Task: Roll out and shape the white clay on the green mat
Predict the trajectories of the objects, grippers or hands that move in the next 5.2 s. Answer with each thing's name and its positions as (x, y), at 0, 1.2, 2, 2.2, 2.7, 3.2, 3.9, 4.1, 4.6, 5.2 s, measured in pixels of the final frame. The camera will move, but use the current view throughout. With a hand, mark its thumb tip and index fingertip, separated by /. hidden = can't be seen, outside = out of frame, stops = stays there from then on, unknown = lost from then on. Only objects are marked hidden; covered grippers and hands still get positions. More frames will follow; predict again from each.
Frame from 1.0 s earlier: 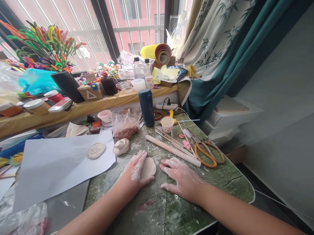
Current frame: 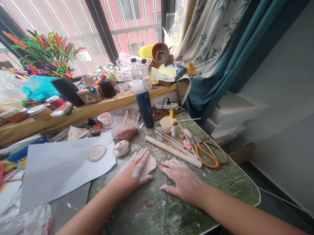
flat white clay slab: (148, 165) (147, 143) (116, 170) (113, 167) (115, 164) (123, 165) (122, 163) (124, 163) (131, 167) (139, 175)
clear plastic sheet: (132, 195) (132, 195) (132, 195) (132, 195) (136, 199) (146, 188) (143, 188) (145, 190) stops
left hand: (151, 178)/(150, 152) (150, 148)/(149, 146) (114, 162)/(118, 154) (109, 162)/(114, 152) (112, 161)/(117, 152) (109, 156)/(121, 150) (103, 154)/(120, 149) (104, 154)/(121, 150) (120, 170)/(124, 162) (123, 168)/(125, 162)
right hand: (162, 190)/(160, 168) (162, 188)/(160, 168) (168, 177)/(161, 166) (169, 177)/(162, 167) outside/(131, 205) (145, 175)/(152, 152) outside/(126, 190) (149, 208)/(145, 175) (129, 169)/(132, 161) (132, 171)/(137, 164)

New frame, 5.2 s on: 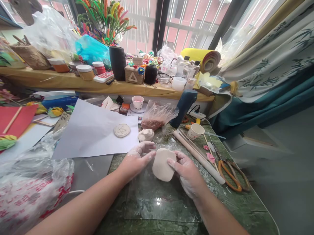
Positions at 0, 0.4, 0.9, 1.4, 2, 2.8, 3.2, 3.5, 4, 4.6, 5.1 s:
flat white clay slab: (164, 164) (166, 165) (163, 167) (164, 166) (164, 166) (165, 166) (165, 165) (167, 165) (169, 164) (169, 168) (169, 172)
left hand: (156, 152)/(155, 147) (149, 143)/(148, 144) (160, 183)/(164, 154) (158, 185)/(165, 152) (159, 181)/(166, 152) (154, 173)/(160, 152) (155, 179)/(163, 153) (163, 179)/(163, 153) (165, 180)/(166, 154) (160, 177)/(166, 157) (161, 185)/(170, 159)
right hand: (169, 158)/(168, 154) (178, 153)/(179, 147) (165, 183)/(168, 151) (165, 182)/(168, 151) (169, 182)/(169, 153) (174, 182)/(174, 163) (173, 180)/(174, 164) (174, 179)/(175, 162) (177, 180)/(176, 159) (171, 186)/(172, 159) (173, 188)/(173, 160)

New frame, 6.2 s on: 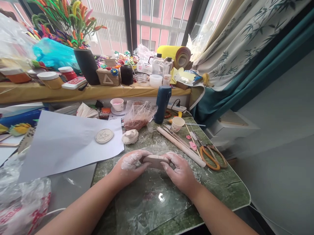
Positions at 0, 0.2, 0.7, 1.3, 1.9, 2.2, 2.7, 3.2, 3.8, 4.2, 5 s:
flat white clay slab: (156, 161) (154, 161) (154, 160) (155, 160) (153, 163) (152, 155) (152, 159) (153, 161) (153, 163) (150, 161) (150, 162)
left hand: (146, 163)/(150, 157) (145, 164)/(149, 156) (145, 160)/(147, 153) (146, 164)/(148, 155) (148, 164)/(150, 157) (146, 157)/(143, 153) (145, 161)/(147, 160) (145, 162)/(147, 161) (145, 166)/(148, 157) (145, 163)/(146, 156) (145, 163)/(146, 160)
right hand: (163, 163)/(161, 164) (160, 165)/(158, 165) (159, 166)/(157, 162) (158, 167)/(157, 165) (157, 168)/(157, 168) (154, 167)/(155, 160) (158, 163)/(158, 164) (155, 166)/(154, 163) (157, 166)/(155, 165) (157, 168)/(155, 165) (154, 166)/(154, 166)

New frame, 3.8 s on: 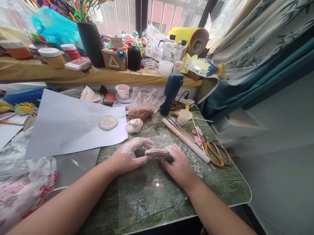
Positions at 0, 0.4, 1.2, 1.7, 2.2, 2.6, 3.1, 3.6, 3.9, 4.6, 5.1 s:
left hand: (148, 155)/(152, 147) (149, 152)/(150, 145) (148, 152)/(150, 149) (147, 156)/(151, 148) (145, 154)/(147, 153) (145, 153)/(148, 151) (140, 141)/(145, 138) (144, 147)/(148, 141) (148, 151)/(149, 149) (146, 147)/(148, 140) (147, 151)/(149, 149)
right hand: (160, 157)/(159, 155) (160, 158)/(158, 155) (158, 156)/(158, 156) (156, 157)/(158, 159) (159, 154)/(159, 154) (156, 159)/(155, 155) (160, 152)/(160, 155) (158, 155)/(158, 156) (155, 158)/(156, 148) stops

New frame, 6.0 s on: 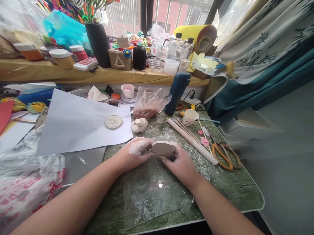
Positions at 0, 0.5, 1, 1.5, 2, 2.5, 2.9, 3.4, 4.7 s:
flat white clay slab: (163, 149) (160, 152) (162, 147) (162, 146) (162, 144) (155, 143) (154, 147) (156, 148) (158, 150)
left hand: (153, 153)/(155, 150) (151, 150)/(153, 149) (152, 151)/(152, 153) (150, 146)/(152, 139) (151, 145)/(153, 140) (153, 144)/(149, 137) (150, 150)/(149, 149) (150, 150)/(153, 148) (153, 156)/(155, 147)
right hand: (161, 157)/(162, 145) (163, 153)/(163, 152) (164, 149)/(160, 146) (164, 147)/(161, 144) (162, 149)/(160, 140) (159, 153)/(158, 145) (165, 151)/(160, 150) (165, 151)/(162, 148) (161, 159)/(160, 149)

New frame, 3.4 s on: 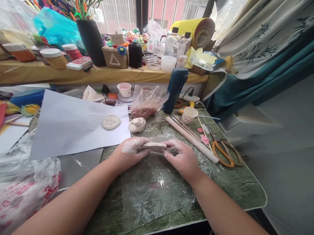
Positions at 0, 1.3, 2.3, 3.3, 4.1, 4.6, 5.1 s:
flat white clay slab: (154, 148) (156, 150) (156, 149) (158, 149) (165, 150) (162, 159) (160, 159)
left hand: (148, 150)/(151, 148) (151, 156)/(153, 147) (150, 150)/(152, 143) (150, 151)/(149, 150) (152, 157)/(155, 142) (150, 146)/(153, 142) (141, 130)/(142, 132)
right hand: (163, 151)/(160, 148) (159, 159)/(159, 149) (161, 153)/(158, 146) (161, 153)/(160, 155) (171, 154)/(164, 147) (173, 169)/(170, 151) (173, 112)/(163, 128)

